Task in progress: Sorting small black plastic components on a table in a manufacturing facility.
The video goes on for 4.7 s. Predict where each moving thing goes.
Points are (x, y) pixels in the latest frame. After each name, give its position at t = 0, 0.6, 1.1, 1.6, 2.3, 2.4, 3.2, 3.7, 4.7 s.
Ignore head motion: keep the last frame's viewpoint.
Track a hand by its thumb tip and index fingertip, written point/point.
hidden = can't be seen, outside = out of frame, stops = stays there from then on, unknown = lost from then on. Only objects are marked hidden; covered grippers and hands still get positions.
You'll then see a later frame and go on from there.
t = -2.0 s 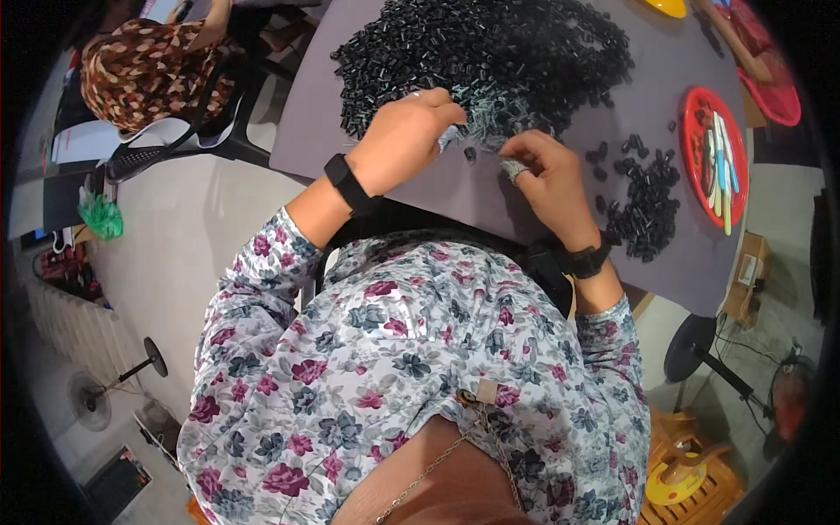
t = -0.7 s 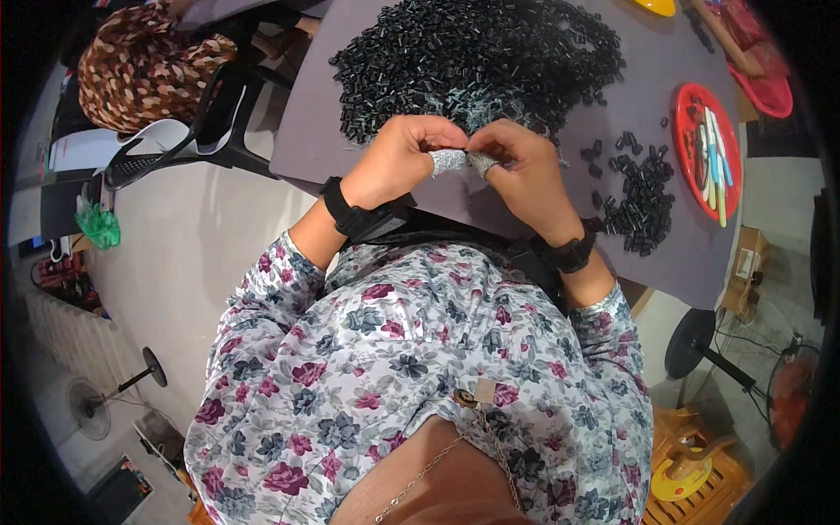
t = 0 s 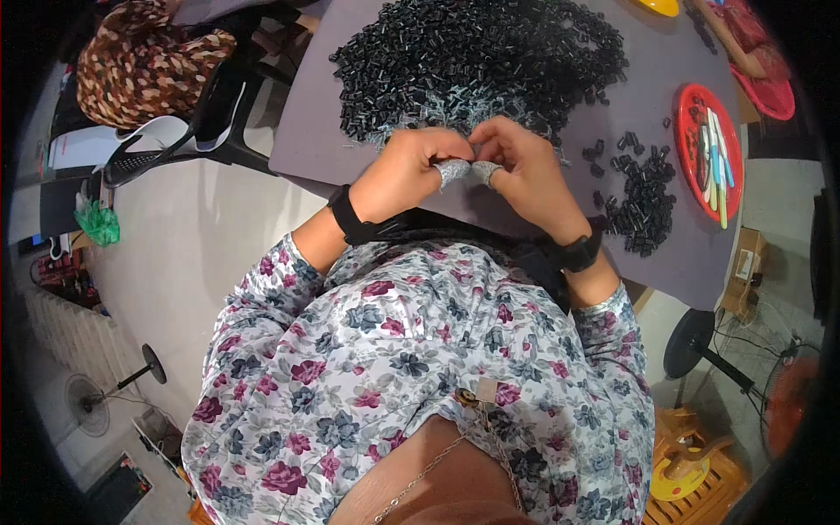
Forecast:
small black plastic component: (471, 163) (448, 162) (455, 160) (457, 151) (465, 160) (467, 162) (471, 169) hidden hidden
left hand: (442, 169)/(470, 160) (430, 172)/(446, 161) (435, 173)/(450, 158) (439, 161)/(456, 149) (438, 165)/(462, 136) (450, 162)/(465, 133) (434, 168)/(463, 139) (427, 175)/(469, 153) (451, 179)/(501, 137)
right hand: (488, 171)/(473, 143) (496, 156)/(493, 137) (491, 167)/(478, 146) (490, 174)/(471, 145) (488, 172)/(465, 148) (483, 171)/(461, 147) (489, 181)/(473, 158) (489, 172)/(472, 157) (484, 172)/(482, 164)

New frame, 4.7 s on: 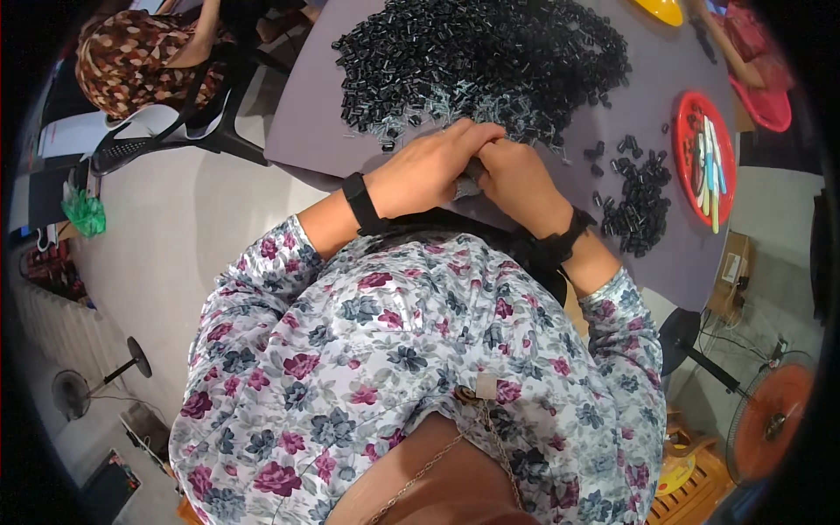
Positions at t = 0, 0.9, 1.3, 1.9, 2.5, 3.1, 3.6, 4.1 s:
left hand: (445, 174)/(498, 132) (490, 170)/(513, 159) (423, 143)/(458, 130) (469, 148)/(484, 140) (459, 152)/(474, 146) (464, 153)/(483, 145) (460, 153)/(477, 143) (442, 156)/(477, 145)
right hand: (478, 168)/(477, 159) (568, 168)/(569, 146) (519, 149)/(508, 129) (507, 158)/(494, 127) (497, 163)/(487, 136) (493, 162)/(489, 149) (495, 164)/(490, 150) (494, 170)/(489, 157)

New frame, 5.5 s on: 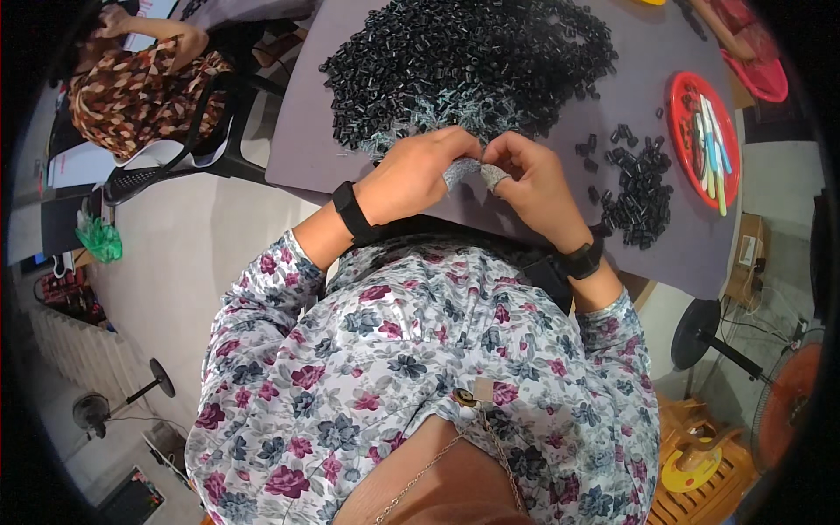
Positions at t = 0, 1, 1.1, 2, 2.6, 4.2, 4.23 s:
small black plastic component: (482, 161) (481, 143) (478, 146) (479, 141) (476, 154) (482, 148) (481, 150)
left hand: (437, 166)/(473, 151) (465, 155)/(475, 147) (460, 155)/(470, 145) (461, 153)/(468, 155) (463, 153)/(471, 162) (470, 153)/(482, 150) (470, 154)/(483, 150)
right hand: (491, 176)/(486, 163) (488, 161)/(483, 148) (487, 162)/(484, 148) (495, 159)/(484, 133) (499, 169)/(483, 148) (496, 157)/(493, 142) (496, 158)/(493, 143)

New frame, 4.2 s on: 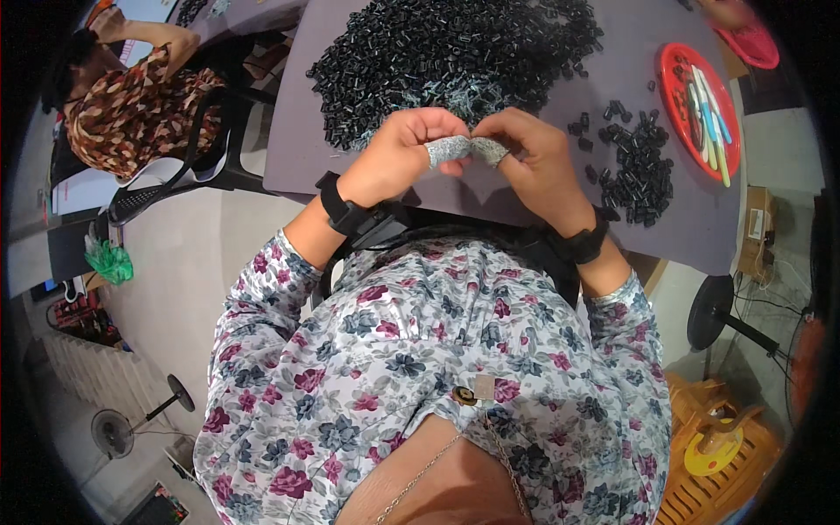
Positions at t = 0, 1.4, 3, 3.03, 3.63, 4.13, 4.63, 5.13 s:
small black plastic component: (470, 139) (468, 149) (481, 140) (481, 140) (480, 150) (489, 144) hidden hidden
left hand: (459, 145)/(471, 140) (454, 145)/(466, 148) (464, 153)/(476, 147) (462, 156)/(476, 147) (469, 155)/(476, 159) (470, 150)/(482, 147) (440, 103)/(460, 87) (431, 96)/(453, 83)
right hand: (485, 146)/(481, 131) (487, 147)/(476, 139) (498, 151)/(488, 139) (497, 150)/(488, 140) (491, 154)/(488, 149) (500, 147)/(487, 152) (539, 117)/(528, 103) (519, 142)/(511, 131)

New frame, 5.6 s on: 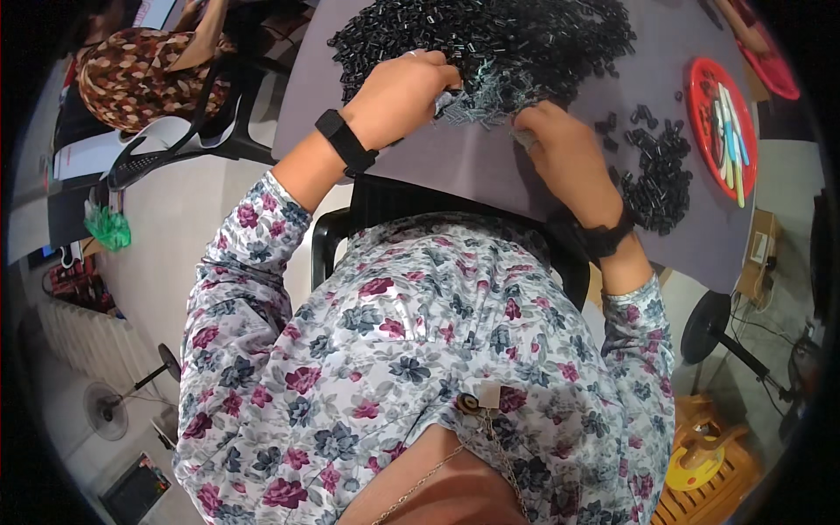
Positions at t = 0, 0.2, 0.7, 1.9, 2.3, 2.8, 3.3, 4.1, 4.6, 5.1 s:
small black plastic component: hidden hidden hidden (453, 104) (475, 104) (481, 101) (476, 102) (482, 131) (482, 157) (486, 156)
left hand: (423, 94)/(453, 82) (428, 103)/(456, 87) (427, 106)/(455, 93) (432, 104)/(453, 100) (451, 103)/(475, 92) (469, 108)/(484, 88) (462, 105)/(476, 93) (467, 135)/(481, 125) (465, 158)/(478, 150) (472, 158)/(482, 151)
right hand: (537, 140)/(522, 122) (545, 140)/(530, 120) (546, 139)/(532, 120) (522, 117)/(512, 104) (495, 115)/(486, 102) (496, 114)/(486, 99) (509, 114)/(496, 99) (498, 139)/(485, 96) (496, 161)/(479, 115) (499, 164)/(479, 114)

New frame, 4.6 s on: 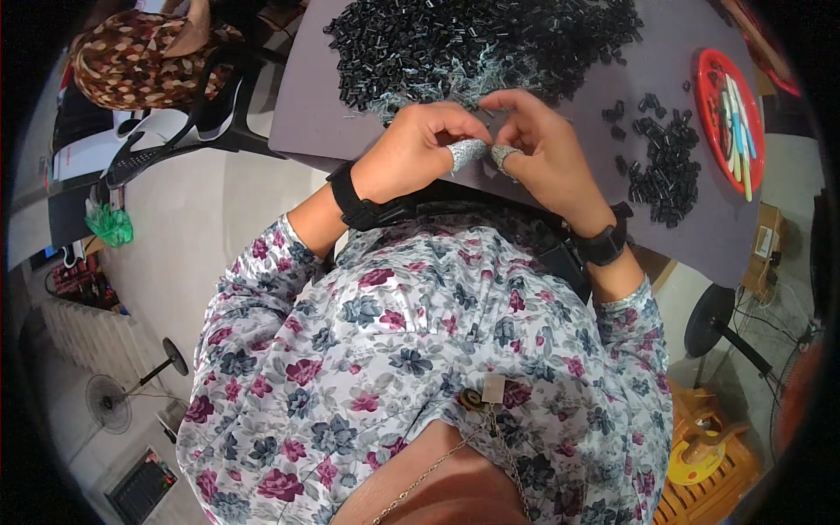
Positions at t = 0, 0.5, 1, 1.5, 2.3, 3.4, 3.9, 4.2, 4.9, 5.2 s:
small black plastic component: hidden hidden hidden hidden hidden (519, 77) (501, 97) (501, 106) (480, 123) (473, 142)
left hand: (470, 149)/(484, 141) (477, 149)/(488, 142) (473, 132)/(486, 126) (478, 149)/(491, 141) (447, 160)/(478, 157) (466, 135)/(484, 130) (453, 119)/(475, 110) (453, 119)/(471, 110) (463, 136)/(478, 130) (453, 149)/(472, 138)
right hand: (502, 152)/(484, 105) (506, 155)/(484, 104) (501, 143)/(483, 93) (503, 154)/(476, 101) (502, 167)/(472, 124) (525, 91)/(518, 67) (516, 106)/(497, 94) (515, 106)/(494, 85) (504, 132)/(482, 112) (497, 147)/(478, 130)

